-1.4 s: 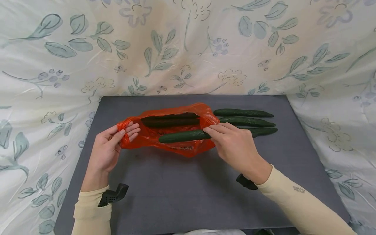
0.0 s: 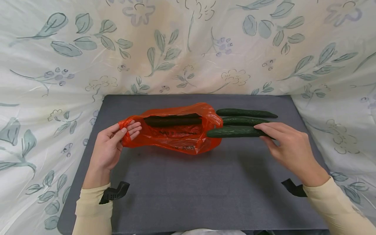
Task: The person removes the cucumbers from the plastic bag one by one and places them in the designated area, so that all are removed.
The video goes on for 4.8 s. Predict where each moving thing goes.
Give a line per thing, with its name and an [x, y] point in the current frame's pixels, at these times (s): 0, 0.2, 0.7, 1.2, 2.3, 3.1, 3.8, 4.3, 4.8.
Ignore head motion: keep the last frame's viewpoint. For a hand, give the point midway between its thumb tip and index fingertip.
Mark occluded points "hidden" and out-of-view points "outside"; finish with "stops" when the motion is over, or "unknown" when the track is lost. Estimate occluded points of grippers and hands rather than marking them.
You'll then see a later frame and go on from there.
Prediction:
dark green cucumber: [247, 132] [250, 133] [258, 133] [257, 134] [252, 139] stops
right hand: [261, 134] [264, 135] [272, 135] [266, 136] [256, 139] [255, 141] [253, 137] [239, 130] [221, 130]

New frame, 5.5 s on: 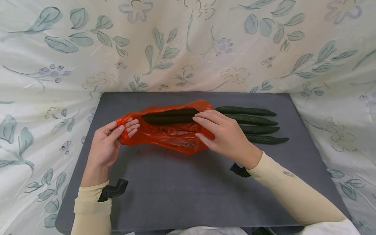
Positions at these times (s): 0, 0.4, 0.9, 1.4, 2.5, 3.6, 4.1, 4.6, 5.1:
right hand: [196, 128] [180, 127] [173, 127] [168, 125] [165, 119] [171, 120] [174, 120] [170, 117] [163, 117]

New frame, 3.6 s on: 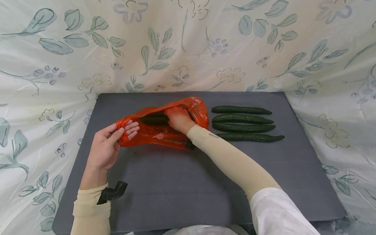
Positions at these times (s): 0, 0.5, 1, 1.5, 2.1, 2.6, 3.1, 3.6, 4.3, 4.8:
dark green cucumber: [162, 120] [163, 120] [166, 121] [167, 121] [165, 125] [166, 130] [170, 136] [180, 134] [195, 131] [219, 129]
right hand: [168, 120] [171, 120] [167, 117] [160, 118] [162, 128] [167, 136] [173, 140] [182, 133] [201, 129] [223, 129]

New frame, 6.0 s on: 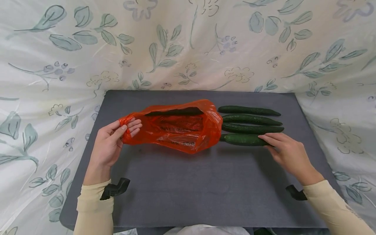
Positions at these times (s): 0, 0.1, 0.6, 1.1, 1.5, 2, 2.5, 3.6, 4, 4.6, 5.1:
dark green cucumber: [256, 140] [257, 141] [253, 146] [251, 144] [251, 143] [252, 144] [270, 155] stops
right hand: [265, 143] [263, 144] [258, 147] [256, 147] [256, 148] [257, 148] [250, 141] [220, 129] [208, 128] [182, 130] [170, 129]

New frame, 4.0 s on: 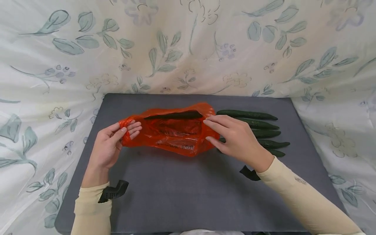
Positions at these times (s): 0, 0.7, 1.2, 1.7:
red plastic bag: [175, 130] [171, 131] [168, 132] [167, 132]
right hand: [207, 132] [182, 133] [170, 133] [167, 128]

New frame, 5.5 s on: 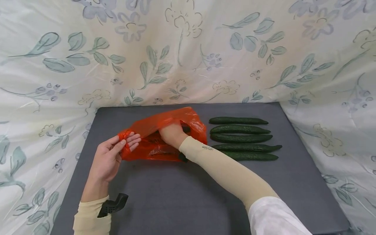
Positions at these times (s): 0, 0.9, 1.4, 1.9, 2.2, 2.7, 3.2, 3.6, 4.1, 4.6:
dark green cucumber: [160, 135] [164, 138] [167, 139] [168, 143] [168, 143] [170, 149] [173, 153] [182, 151] [199, 155] [222, 159]
left hand: [130, 135] [135, 134] [131, 134] [131, 133] [131, 132] [133, 131] [130, 130] [128, 129] [121, 126] [113, 128]
right hand: [161, 130] [161, 139] [161, 140] [162, 145] [158, 142] [159, 149] [171, 154] [184, 154] [206, 158] [229, 162]

